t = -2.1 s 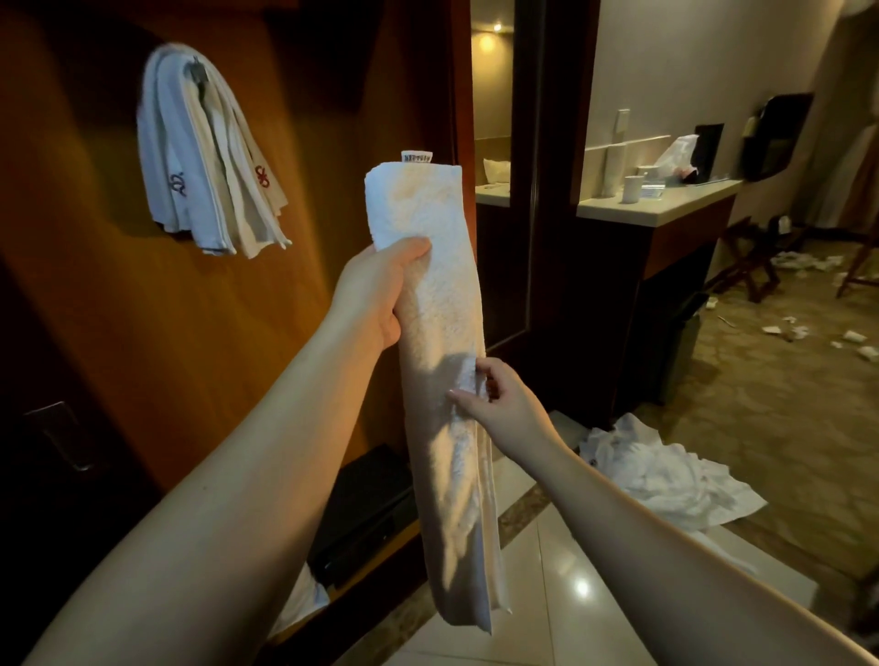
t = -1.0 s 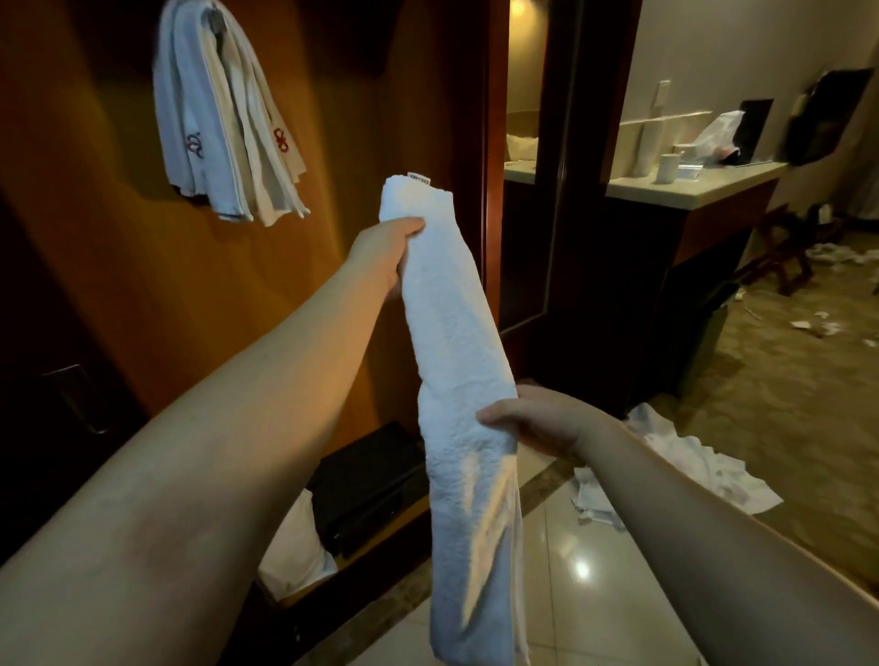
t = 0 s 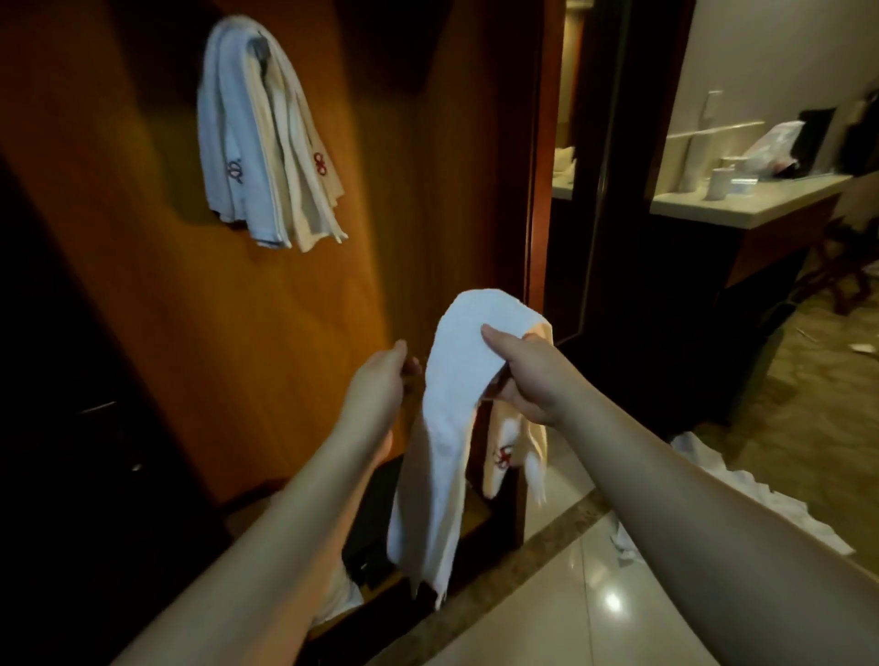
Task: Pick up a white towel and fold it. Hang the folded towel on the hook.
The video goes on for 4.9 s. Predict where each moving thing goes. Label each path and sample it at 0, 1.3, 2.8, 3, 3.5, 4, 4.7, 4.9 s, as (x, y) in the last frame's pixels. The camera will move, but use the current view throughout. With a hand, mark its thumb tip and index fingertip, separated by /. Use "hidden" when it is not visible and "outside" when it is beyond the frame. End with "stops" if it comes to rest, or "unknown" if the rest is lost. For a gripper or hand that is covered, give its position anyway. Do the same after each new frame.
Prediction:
white towel with red flower logo: (464, 350) (321, 139) outside outside outside (231, 8) (212, 5) (211, 7)
left hand: (400, 343)/(417, 361) (268, 166)/(284, 173) outside outside outside (161, 11)/(207, 37) (181, 149)/(184, 175) (192, 165)/(137, 171)
right hand: (475, 328)/(472, 333) (401, 117)/(414, 161) outside/(316, 15) outside outside (327, 40)/(316, 59) (323, 116)/(326, 144) (326, 127)/(355, 133)

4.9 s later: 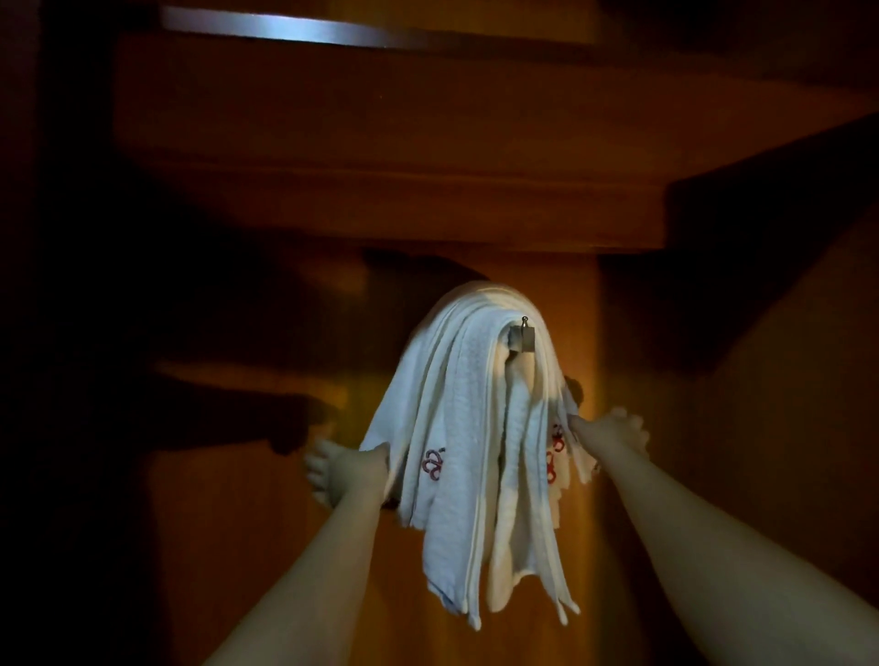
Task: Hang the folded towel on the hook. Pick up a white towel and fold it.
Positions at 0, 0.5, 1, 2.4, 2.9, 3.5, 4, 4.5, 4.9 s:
white towel with red flower logo: (470, 293) (499, 294) outside stops
left hand: (386, 447)/(327, 445) (397, 456)/(413, 473) (434, 659)/(432, 658) unknown
right hand: (567, 414)/(604, 422) (587, 435)/(570, 456) (631, 628)/(641, 602) unknown

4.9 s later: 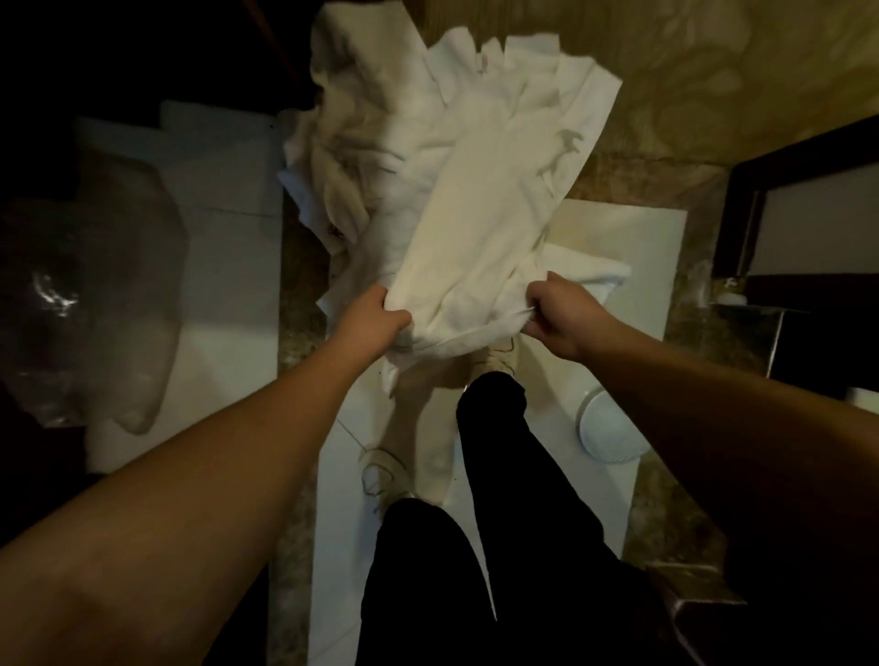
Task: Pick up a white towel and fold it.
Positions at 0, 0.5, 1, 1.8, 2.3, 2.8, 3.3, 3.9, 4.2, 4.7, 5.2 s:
white towel with red flower logo: (470, 247) (423, 333) (428, 661) hidden hidden hidden hidden hidden hidden hidden hidden
left hand: (406, 316)/(393, 300) (431, 530)/(413, 447) outside unknown
right hand: (525, 304)/(522, 283) (475, 451)/(456, 400) unknown

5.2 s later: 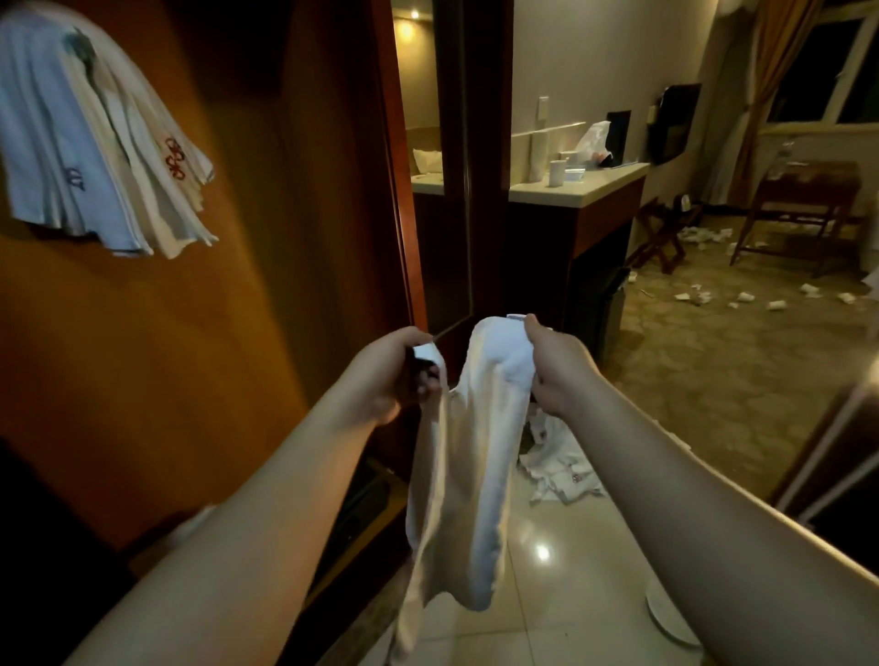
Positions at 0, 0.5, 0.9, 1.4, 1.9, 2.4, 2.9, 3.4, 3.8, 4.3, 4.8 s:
white towel with red flower logo: (471, 460) (473, 522) (483, 529) (489, 523) (535, 473) (527, 460) (503, 449) (502, 440) (500, 410) (444, 401) (466, 419)
left hand: (432, 341)/(437, 350) (456, 368)/(478, 392) (471, 374)/(486, 391) (483, 350)/(493, 382) (496, 370)/(497, 326) (451, 363)/(454, 362) (417, 356)/(422, 334) (421, 320)/(419, 333) (402, 260)/(396, 264) (363, 226)/(365, 212) (419, 270)/(369, 202)
right hand: (519, 316)/(512, 337) (488, 346)/(438, 366) (476, 415)/(447, 357) (488, 385)/(471, 345) (526, 318)/(505, 320) (542, 299)/(527, 305) (556, 302)/(541, 315) (558, 269)/(541, 284) (585, 220)/(567, 230) (546, 226)/(530, 237) (559, 196)/(539, 204)

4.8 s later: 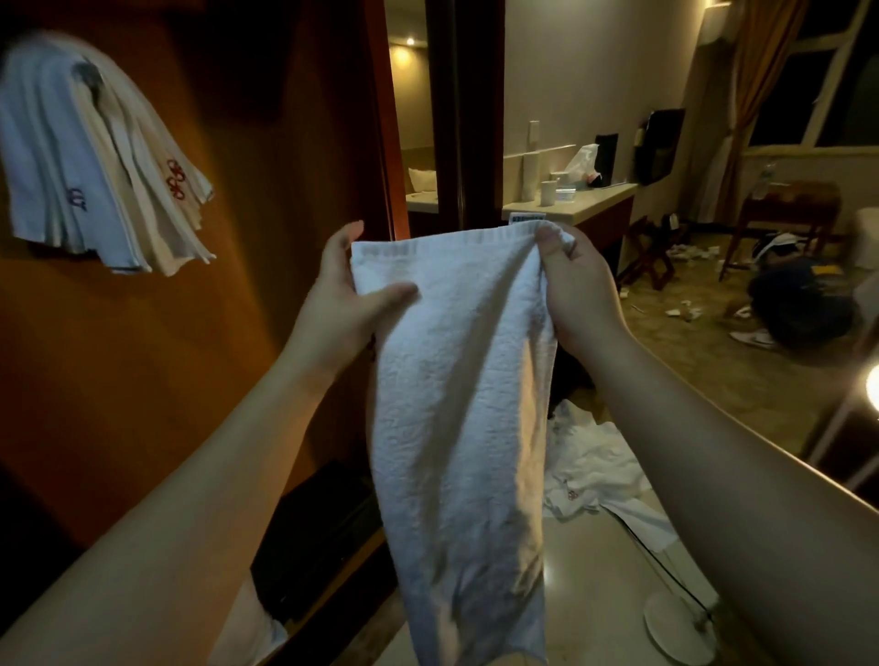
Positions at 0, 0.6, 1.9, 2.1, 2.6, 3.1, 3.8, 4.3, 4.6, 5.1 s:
white towel with red flower logo: (460, 433) (484, 386) (460, 467) (457, 462) (471, 504) (486, 521) (485, 468) (508, 438) (475, 405) (464, 368)
left hand: (414, 288)/(366, 222) (393, 261)/(408, 240) (399, 326)/(413, 336) (402, 341)/(420, 348) (448, 380)/(468, 389) (484, 398)/(478, 366) (451, 367)/(420, 334) (482, 318)/(488, 313) (448, 260)/(452, 265) (422, 205)/(408, 204)
right hand: (547, 218)/(529, 225) (572, 209)/(562, 210) (523, 357)/(508, 353) (514, 365)/(507, 368) (491, 380)/(482, 404) (485, 372)/(456, 387) (494, 325)/(474, 340) (537, 239)/(490, 270) (491, 382)/(476, 380) (476, 370)/(472, 359)

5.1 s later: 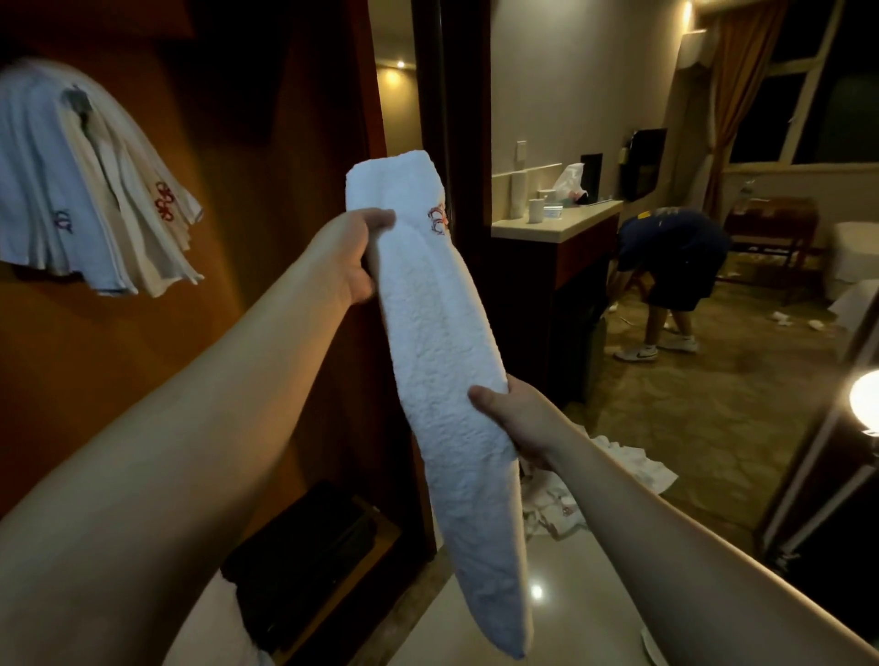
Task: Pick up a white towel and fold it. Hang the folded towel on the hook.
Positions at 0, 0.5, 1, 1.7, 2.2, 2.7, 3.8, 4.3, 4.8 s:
white towel with red flower logo: (450, 391) (470, 397) (464, 372) (370, 197) (319, 197) (203, 180) (46, 41) (59, 73) (53, 80)
left hand: (407, 231)/(393, 229) (436, 236)/(420, 240) (433, 256)/(428, 277) (364, 265)/(392, 278) (233, 208)/(255, 232) (47, 152)/(100, 194) outside outside/(4, 121) (33, 133)/(57, 144)
right hand: (462, 394)/(459, 381) (470, 434)/(463, 416) (473, 312)/(459, 322) (376, 190)/(380, 194) (367, 165)/(384, 181) (304, 158)/(314, 202) (121, 14)/(147, 56) (160, 73)/(149, 95) (165, 144)/(164, 156)

